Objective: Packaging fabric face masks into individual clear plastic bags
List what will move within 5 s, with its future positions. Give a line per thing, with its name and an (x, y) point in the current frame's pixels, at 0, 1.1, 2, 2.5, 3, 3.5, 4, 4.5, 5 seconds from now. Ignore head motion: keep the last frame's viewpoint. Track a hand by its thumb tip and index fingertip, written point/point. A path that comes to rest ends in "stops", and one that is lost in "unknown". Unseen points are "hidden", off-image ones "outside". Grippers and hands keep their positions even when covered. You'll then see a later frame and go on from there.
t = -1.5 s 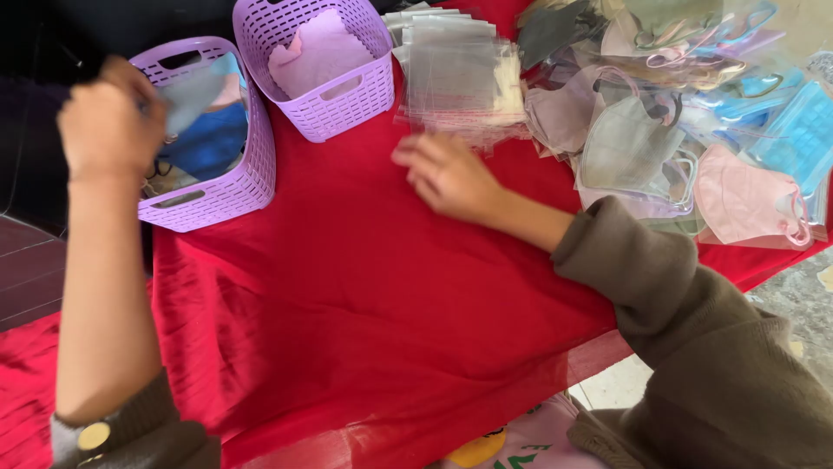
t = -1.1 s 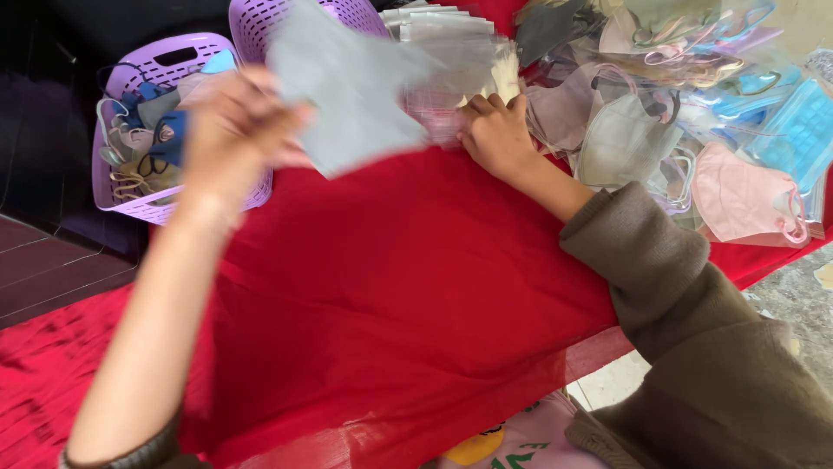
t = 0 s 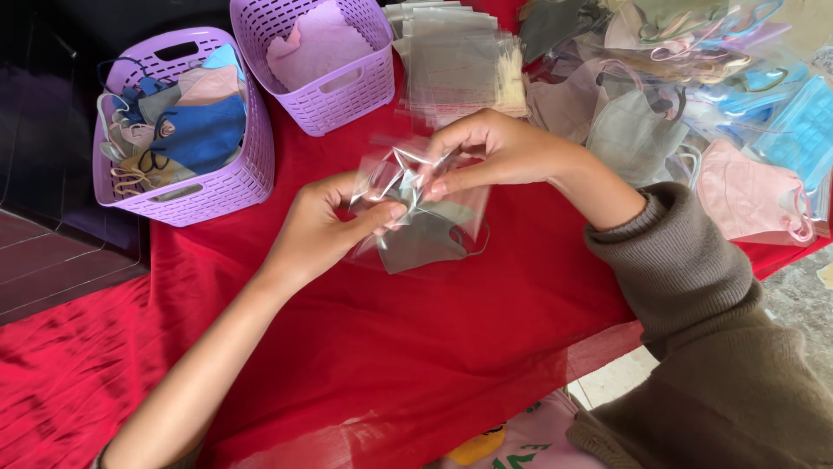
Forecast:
gray fabric mask: (427, 234) (426, 227) (414, 83) (400, 103) (405, 102) (398, 150) (392, 150) (414, 174) (408, 203)
clear plastic bag: (419, 198) (426, 256) (424, 244) (419, 244) (423, 239) (423, 244) (422, 245) (420, 244) (415, 248)
left hand: (401, 210)/(392, 211) (408, 226)/(424, 223) (408, 230)/(420, 214) (406, 227)/(420, 223) (413, 243)/(420, 187) (403, 242)/(402, 222) (397, 231)/(405, 213) (394, 225)/(406, 208) (401, 220)/(408, 208)
right hand: (430, 195)/(417, 186) (411, 211)/(405, 174) (447, 72)/(461, 44) (437, 100)/(448, 78) (436, 96)/(446, 79) (429, 120)/(446, 117) (418, 139)/(445, 132) (436, 158)/(433, 141) (408, 168)/(390, 141)

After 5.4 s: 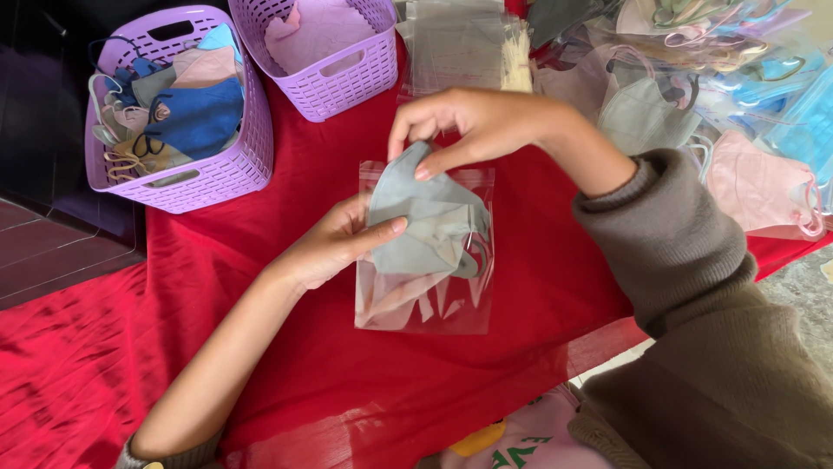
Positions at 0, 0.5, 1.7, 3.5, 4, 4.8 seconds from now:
gray fabric mask: (419, 215) (408, 229) (401, 251) hidden (575, 29) (575, 29)
clear plastic bag: (424, 248) (416, 238) (411, 236) hidden (575, 32) (575, 32)
dark blue fabric mask: (202, 116) (202, 116) (202, 116) (202, 116) (202, 116) (219, 100)
left hand: (400, 225)/(406, 215) (388, 198)/(396, 184) (381, 191)/(390, 175) (415, 219)/(380, 163) (319, 154)/(300, 109) (222, 123)/(193, 107)
right hand: (416, 184)/(394, 164) (391, 185)/(379, 169) (389, 206)/(371, 190) unknown

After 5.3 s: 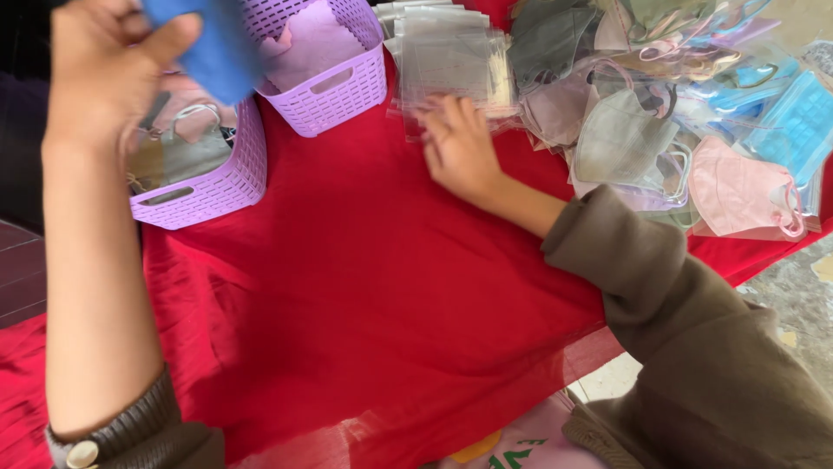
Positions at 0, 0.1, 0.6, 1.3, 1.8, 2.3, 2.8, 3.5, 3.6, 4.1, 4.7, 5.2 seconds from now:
dark blue fabric mask: (208, 42) (289, 46) (410, 227) (404, 227) (404, 227) (404, 227) (413, 185) (390, 116) (393, 113) (382, 142) (392, 139) (399, 176)
clear plastic bag: hidden (449, 70) (447, 79) (349, 187) (360, 253) (383, 265) (379, 264) (401, 259) stops
left hand: (201, 30)/(178, 30) (263, 55)/(251, 35) (371, 213)/(357, 204) (268, 166)/(369, 201) (240, 168)/(339, 221) (372, 228)/(386, 232) (371, 231)/(376, 233) (385, 235)/(393, 219) (388, 237)/(395, 227) (387, 236)/(396, 222) (381, 231)/(392, 221) (382, 232)/(372, 219)
right hand: (436, 141)/(414, 108) (455, 132)/(438, 96) (456, 125)/(458, 131) (369, 262)/(378, 270) (422, 218)/(433, 227) (414, 203)/(390, 171) (428, 188)/(417, 172) (418, 125)/(456, 125) (420, 121)/(448, 114) (409, 147)/(413, 133) (416, 162)/(405, 128) (423, 191)/(396, 129)

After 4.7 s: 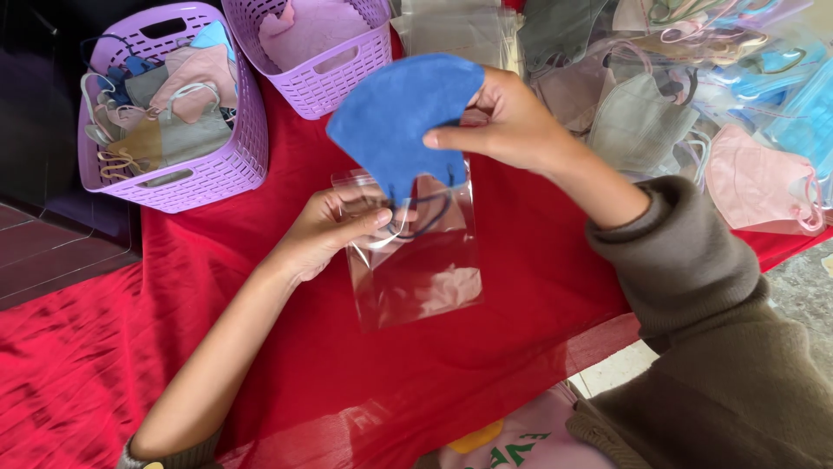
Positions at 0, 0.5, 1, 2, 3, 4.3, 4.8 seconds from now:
dark blue fabric mask: (404, 120) (410, 159) (425, 203) (408, 224) (400, 254) (390, 238) (383, 223)
clear plastic bag: (410, 245) (409, 250) (417, 259) (409, 250) (406, 249) (398, 222) (391, 221)
left hand: (389, 217)/(400, 207) (389, 219)/(379, 205) (405, 230)/(411, 212) (393, 210)/(396, 188) (388, 205)/(390, 167) (369, 176)/(368, 145) (372, 195)/(349, 149)
right hand: (426, 145)/(416, 109) (433, 176)/(406, 110) (437, 190)/(395, 143) (388, 191)/(378, 174) (378, 194)/(380, 186) (385, 202)/(363, 163) (379, 205)/(362, 161)

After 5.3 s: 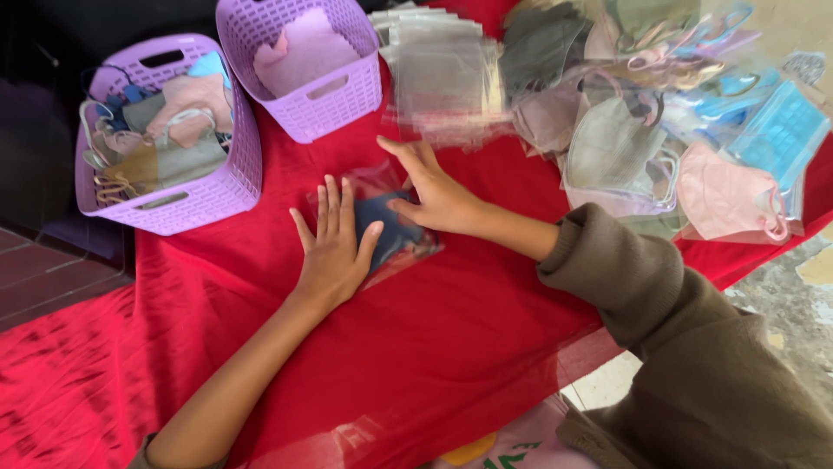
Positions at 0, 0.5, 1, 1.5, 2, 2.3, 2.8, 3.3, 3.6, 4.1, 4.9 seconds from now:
dark blue fabric mask: (388, 224) (427, 141) (469, 83) (516, 19) (516, 19) (516, 19) (516, 19) (516, 19) (516, 19) hidden hidden
clear plastic bag: (388, 224) (435, 135) (475, 81) (519, 20) (519, 20) (519, 20) (519, 20) (519, 20) (519, 20) hidden hidden
light gray fabric mask: (189, 159) (189, 159) (189, 159) (189, 159) (194, 155) (187, 152) (180, 74) (391, 277) stops
clear plastic bag: hidden hidden hidden hidden hidden hidden (444, 84) (444, 87) (443, 86) (440, 91) (374, 257)
left hand: (379, 222)/(346, 182) (361, 215)/(332, 175) (367, 217)/(338, 176) (365, 209)/(332, 167) (201, 172)/(138, 149) (184, 187)/(146, 132) (155, 61)/(128, 45) (391, 238)/(397, 224) (389, 213)/(394, 206) (354, 181)/(378, 191) (278, 176)/(377, 201)
right hand: (390, 204)/(379, 138) (443, 107)/(454, 59) (469, 42)/(478, 33) (389, 211)/(365, 171) (392, 232)/(365, 211) (390, 225)/(366, 206) (470, 125)/(457, 112) (456, 136)/(461, 135) (455, 134)/(464, 136) (447, 119)/(439, 117) (403, 207)/(409, 215)

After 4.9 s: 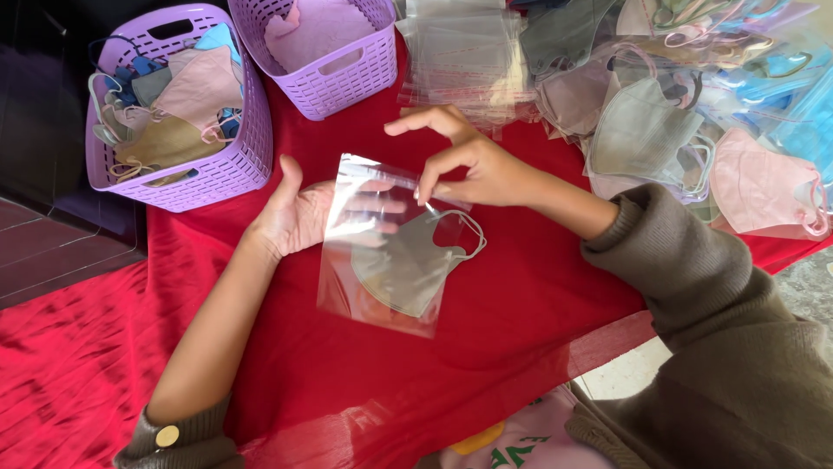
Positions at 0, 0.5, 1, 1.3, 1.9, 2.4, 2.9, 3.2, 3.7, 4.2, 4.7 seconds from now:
light gray fabric mask: (401, 266) (404, 266) (427, 217) (475, 28) (368, 38) (365, 68) (408, 93) (418, 139) (427, 195) (426, 217) (420, 225)
clear plastic bag: (385, 245) (398, 209) (405, 195) (391, 173) (404, 183) (404, 196) (406, 199) (419, 216) (432, 232) (434, 233) (428, 217)
left hand: (288, 159)/(390, 187) (379, 195)/(396, 185) (382, 181)/(399, 169) (372, 170)/(383, 152) (380, 183)/(392, 154) (369, 173)/(380, 153) (371, 178)/(386, 164) (387, 190)/(406, 185) (399, 207)/(408, 215) (403, 204)/(387, 222) (390, 181)/(409, 172)
right hand: (417, 194)/(423, 203) (416, 211)/(400, 199) (439, 188)/(427, 176) (506, 20)/outside (418, 33)/(479, 53) (409, 88)/(405, 44) (436, 100)/(431, 52) (436, 131)/(401, 73) (420, 172)/(380, 146) (407, 178)/(375, 163) (397, 172)/(396, 162)

